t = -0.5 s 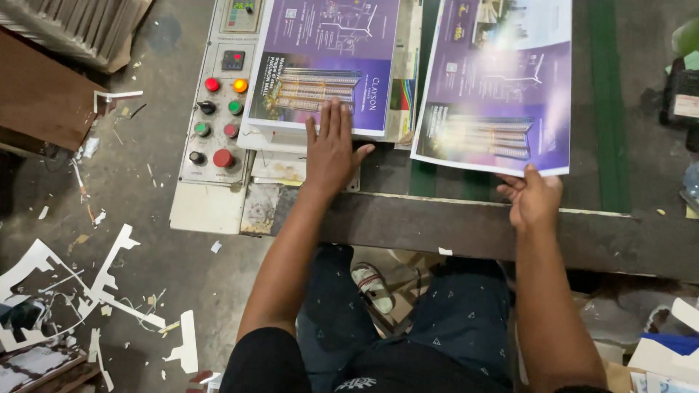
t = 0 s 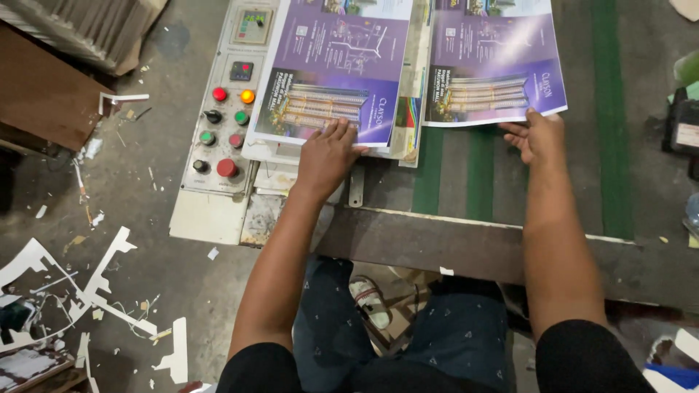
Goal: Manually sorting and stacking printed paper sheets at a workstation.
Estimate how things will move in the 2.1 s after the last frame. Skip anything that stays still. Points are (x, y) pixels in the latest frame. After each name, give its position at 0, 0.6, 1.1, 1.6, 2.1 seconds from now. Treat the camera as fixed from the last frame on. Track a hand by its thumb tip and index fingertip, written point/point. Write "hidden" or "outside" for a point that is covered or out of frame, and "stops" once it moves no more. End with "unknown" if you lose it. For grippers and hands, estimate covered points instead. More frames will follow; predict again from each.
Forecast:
purple printed brochure sheet: (494, 33) (507, 49) (507, 49) hidden hidden
purple printed brochure sheet: (336, 57) (406, 80) (498, 142) (488, 99) (507, 114)
purple printed brochure sheet: hidden (306, 118) (306, 118) (325, 141) (378, 269)
left hand: (364, 148)/(351, 124) (432, 216)/(432, 184) (361, 154)/(338, 121) (340, 138)/(335, 137) (441, 269)/(438, 245)
right hand: (531, 108)/(522, 106) (444, 185)/(433, 176) (532, 224)/(529, 218) (527, 175)/(519, 175) (459, 240)/(450, 231)

